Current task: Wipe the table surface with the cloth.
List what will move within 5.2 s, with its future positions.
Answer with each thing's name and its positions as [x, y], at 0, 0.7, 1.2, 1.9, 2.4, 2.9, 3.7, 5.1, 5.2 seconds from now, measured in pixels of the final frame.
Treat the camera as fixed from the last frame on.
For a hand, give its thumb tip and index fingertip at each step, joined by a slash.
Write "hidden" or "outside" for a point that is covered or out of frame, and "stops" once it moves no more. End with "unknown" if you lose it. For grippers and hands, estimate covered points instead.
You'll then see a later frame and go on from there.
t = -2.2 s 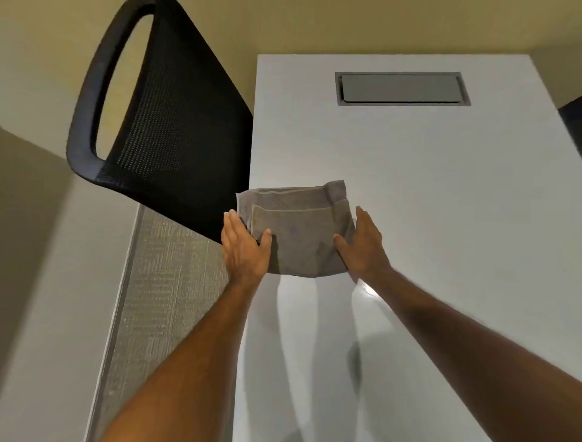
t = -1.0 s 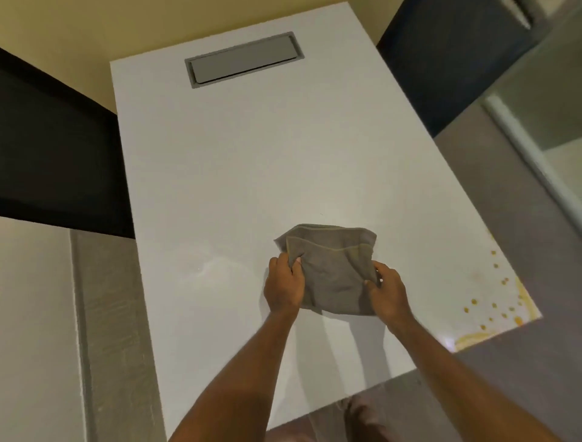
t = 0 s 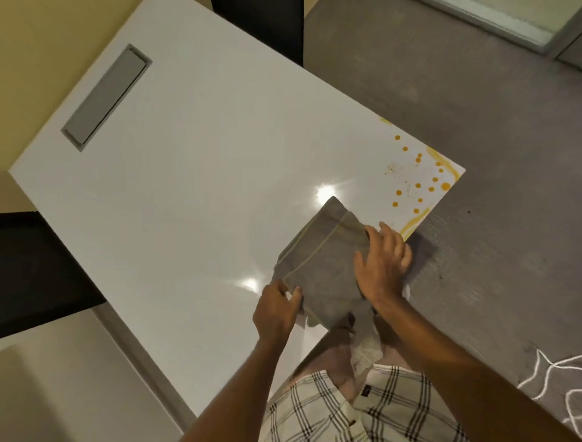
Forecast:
gray cloth: [326, 264] [332, 260] [358, 243] [376, 217] [396, 190] [383, 160] [411, 189] [324, 118] [323, 120]
left hand: [300, 284]/[289, 291] [305, 196]/[293, 179] [310, 184]/[295, 167] [310, 184]/[294, 168] [309, 184]/[294, 169] [309, 184]/[293, 168] [310, 184]/[294, 167] [309, 179]/[294, 169] [309, 179]/[295, 169]
right hand: [357, 256]/[369, 230] [316, 248]/[341, 226] [350, 229]/[368, 210] [380, 201]/[397, 181] [406, 173]/[422, 151] [379, 139]/[387, 116] [419, 173]/[433, 149] [316, 102]/[319, 80] [318, 103]/[320, 81]

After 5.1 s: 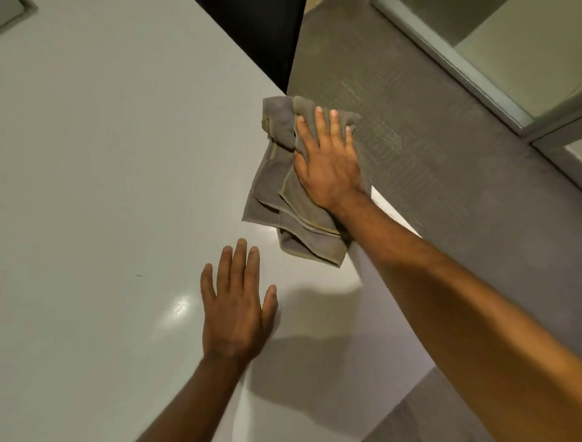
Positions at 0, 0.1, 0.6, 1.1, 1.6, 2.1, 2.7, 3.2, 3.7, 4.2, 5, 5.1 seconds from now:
gray cloth: [305, 180] [302, 183] [372, 305] [312, 392] [303, 236] [329, 209] [379, 343] outside outside outside [447, 316] [448, 303]
left hand: [267, 282]/[247, 252] [268, 282]/[248, 251] [268, 285]/[248, 249] [268, 288]/[249, 252] [261, 287]/[248, 254] [263, 285]/[246, 250] [266, 288]/[245, 252] [264, 293]/[246, 258] [267, 292]/[249, 261] [283, 295]/[248, 262] [380, 255]/[362, 218] [382, 255]/[365, 219]
right hand: [298, 156]/[307, 123] [300, 159]/[308, 125] [370, 290]/[387, 253] [306, 372]/[313, 329] [279, 212]/[274, 176] [327, 187]/[329, 152] [378, 326]/[402, 293] outside/[296, 424] outside outside/[394, 441] [467, 302]/[500, 291] [471, 291]/[502, 280]

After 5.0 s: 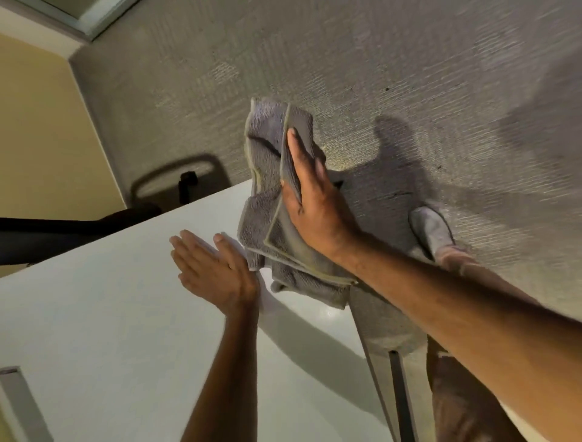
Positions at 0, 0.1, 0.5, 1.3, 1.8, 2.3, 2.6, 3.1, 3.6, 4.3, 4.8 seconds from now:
gray cloth: [289, 208] [284, 195] [290, 216] [333, 368] [293, 233] [268, 217] [249, 219] [168, 232] [239, 224] [129, 257] [224, 232]
left hand: [212, 242]/[181, 238] [213, 241]/[182, 237] [211, 241]/[182, 237] [212, 241]/[183, 237] [214, 238]/[183, 236] [214, 239]/[185, 236] [207, 238]/[181, 236] [197, 261]/[173, 264] [170, 302]/[163, 318] [184, 300]/[167, 318] [173, 301]/[164, 318]
right hand: [282, 182]/[294, 132] [279, 168]/[287, 120] [296, 193]/[309, 150] [343, 347]/[363, 304] [284, 202]/[286, 162] [252, 190]/[245, 170] [226, 208]/[204, 184] [141, 237]/[104, 219] [198, 214]/[208, 193] [93, 257]/[66, 253] [202, 217]/[184, 213]

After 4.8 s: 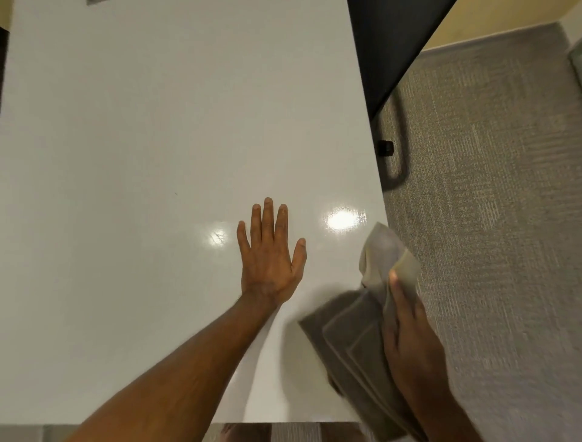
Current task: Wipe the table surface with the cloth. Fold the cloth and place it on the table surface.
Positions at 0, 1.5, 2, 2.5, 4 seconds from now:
gray cloth: [368, 333] [155, 267] [163, 375] [182, 390] outside
left hand: [299, 237]/[277, 208] [84, 294]/[81, 268] [134, 342]/[148, 309] [156, 358]/[153, 347] outside
right hand: [388, 316]/[392, 281] [136, 254]/[136, 226] [155, 406]/[151, 371] outside/[246, 430] outside

